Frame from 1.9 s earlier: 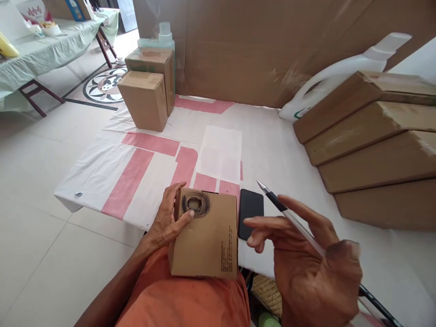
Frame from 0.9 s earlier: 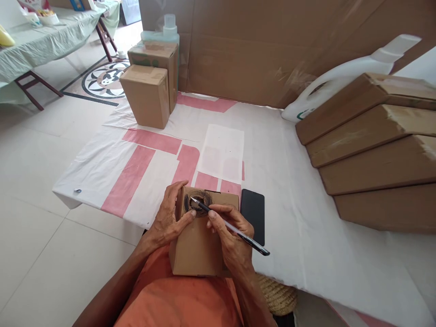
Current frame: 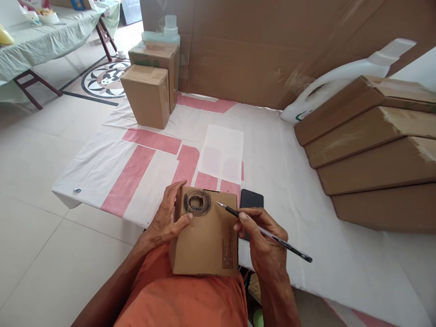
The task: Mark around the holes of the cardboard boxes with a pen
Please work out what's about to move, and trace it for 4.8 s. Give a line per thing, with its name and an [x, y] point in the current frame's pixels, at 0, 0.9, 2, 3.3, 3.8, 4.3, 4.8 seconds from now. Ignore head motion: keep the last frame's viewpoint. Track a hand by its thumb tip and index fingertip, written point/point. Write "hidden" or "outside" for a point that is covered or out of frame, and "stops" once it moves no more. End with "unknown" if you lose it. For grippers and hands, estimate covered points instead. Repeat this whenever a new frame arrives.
flat cardboard box with printed text: [205, 232] [203, 231] [202, 227] [239, 221] [236, 223] stops
black and clear pen: [264, 232] [245, 176] [231, 173] stops
black smartphone: [251, 202] [251, 202] [258, 214] [218, 231] [216, 234] [212, 238] [213, 233]
left hand: [190, 215]/[186, 182] [187, 212]/[180, 182] [185, 207]/[174, 182] [199, 218]/[190, 182] [194, 212]/[187, 183] [192, 214]/[186, 182] [193, 210]/[185, 183]
right hand: [239, 212]/[237, 215] [241, 172]/[234, 167] [238, 223]/[257, 223] [233, 229]/[199, 232] [229, 232]/[202, 225] [227, 235]/[206, 232] [230, 232]/[206, 226]

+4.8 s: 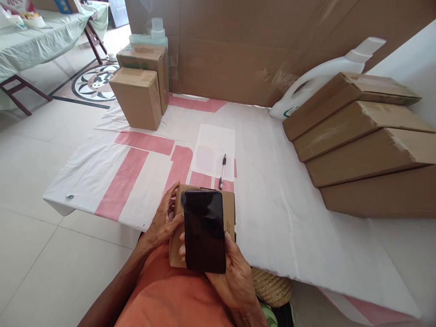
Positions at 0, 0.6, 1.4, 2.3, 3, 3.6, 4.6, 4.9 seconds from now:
flat cardboard box with printed text: [228, 218] [182, 229] [203, 227] [202, 227] [181, 216] [156, 164] [129, 118] [129, 118]
black smartphone: [204, 231] [208, 229] [255, 224] [245, 219] stops
left hand: [187, 210]/[179, 184] [187, 211]/[178, 183] [187, 211]/[177, 183] [186, 210]/[175, 183] [129, 207]/[152, 191] [134, 167]/[131, 160] unknown
right hand: [223, 229]/[200, 225] [229, 227]/[198, 230] [262, 222]/[250, 222] [251, 220]/[254, 217] [204, 245]/[214, 207] [171, 174]/[175, 155] [291, 176]/[291, 169] outside

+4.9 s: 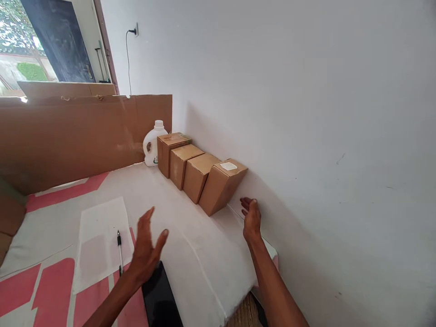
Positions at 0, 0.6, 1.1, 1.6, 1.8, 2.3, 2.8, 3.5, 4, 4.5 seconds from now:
taped cardboard box with white label: [223, 186] [203, 200] outside outside outside outside outside outside outside outside
left hand: [164, 228]/[152, 209] [177, 214]/[177, 200] outside outside outside outside outside outside outside outside
right hand: [253, 199]/[241, 197] [208, 217]/[199, 216] outside/[82, 309] outside outside outside outside/[118, 292] outside outside outside

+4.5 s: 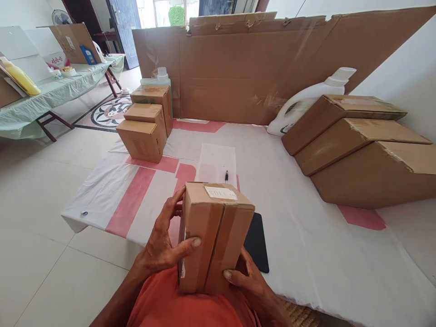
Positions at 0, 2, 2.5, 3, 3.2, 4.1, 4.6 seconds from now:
taped cardboard box with white label: [214, 238] [203, 241] [185, 233] [204, 241] [204, 243] [196, 252] [190, 248]
left hand: [199, 237]/[182, 186] [200, 232]/[190, 232] [189, 211]/[177, 180] [203, 219]/[198, 191] [196, 216]/[193, 192] [185, 196]/[189, 182] [178, 189]/[179, 184]
right hand: [227, 270]/[218, 226] [229, 201]/[221, 230] unknown

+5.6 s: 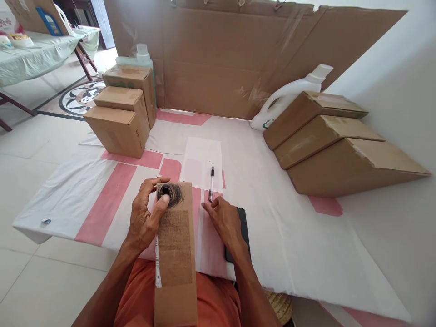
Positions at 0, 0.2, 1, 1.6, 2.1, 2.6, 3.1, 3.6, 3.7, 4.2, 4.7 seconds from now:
black and clear pen: [211, 183] [211, 179] hidden [229, 204] [215, 203] [199, 202] [217, 224] [215, 232] [215, 232] [263, 204] [213, 199]
taped cardboard box with white label: [175, 254] [178, 251] [175, 245] [172, 239] [174, 239] [179, 239] [179, 251] [183, 253] [183, 252] [180, 254] [178, 254]
left hand: [168, 193]/[168, 181] [173, 198]/[171, 180] [179, 214]/[176, 186] [172, 205]/[168, 182] [177, 204]/[172, 181] [182, 206]/[178, 181] [186, 216]/[182, 184] [194, 220]/[189, 185] [193, 220]/[188, 184] [187, 219]/[184, 183] [180, 207]/[173, 178]
right hand: [207, 203]/[211, 208] [211, 194]/[213, 197] [220, 196]/[206, 206] [265, 223]/[242, 188] unknown

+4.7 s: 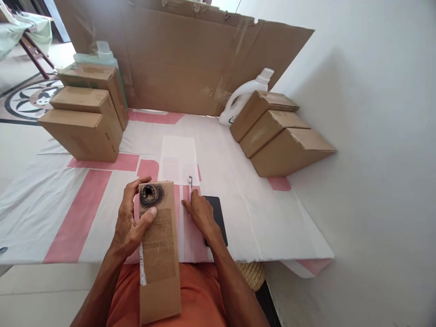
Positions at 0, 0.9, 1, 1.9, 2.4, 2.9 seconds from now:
black smartphone: [217, 218] [219, 223] [224, 218] [177, 226] [212, 212] [219, 215]
taped cardboard box with white label: [159, 250] [160, 254] [162, 253] [152, 268] [153, 253] [153, 243]
left hand: [157, 205]/[149, 179] [160, 205]/[153, 180] [162, 204]/[156, 179] [156, 207]/[152, 181] [147, 204]/[140, 181] [142, 198]/[134, 178]
right hand: [184, 198]/[188, 199] [213, 222]/[206, 216] [219, 223]/[209, 212] [190, 204]/[156, 217] [219, 200]/[209, 211] [225, 210]/[227, 216]

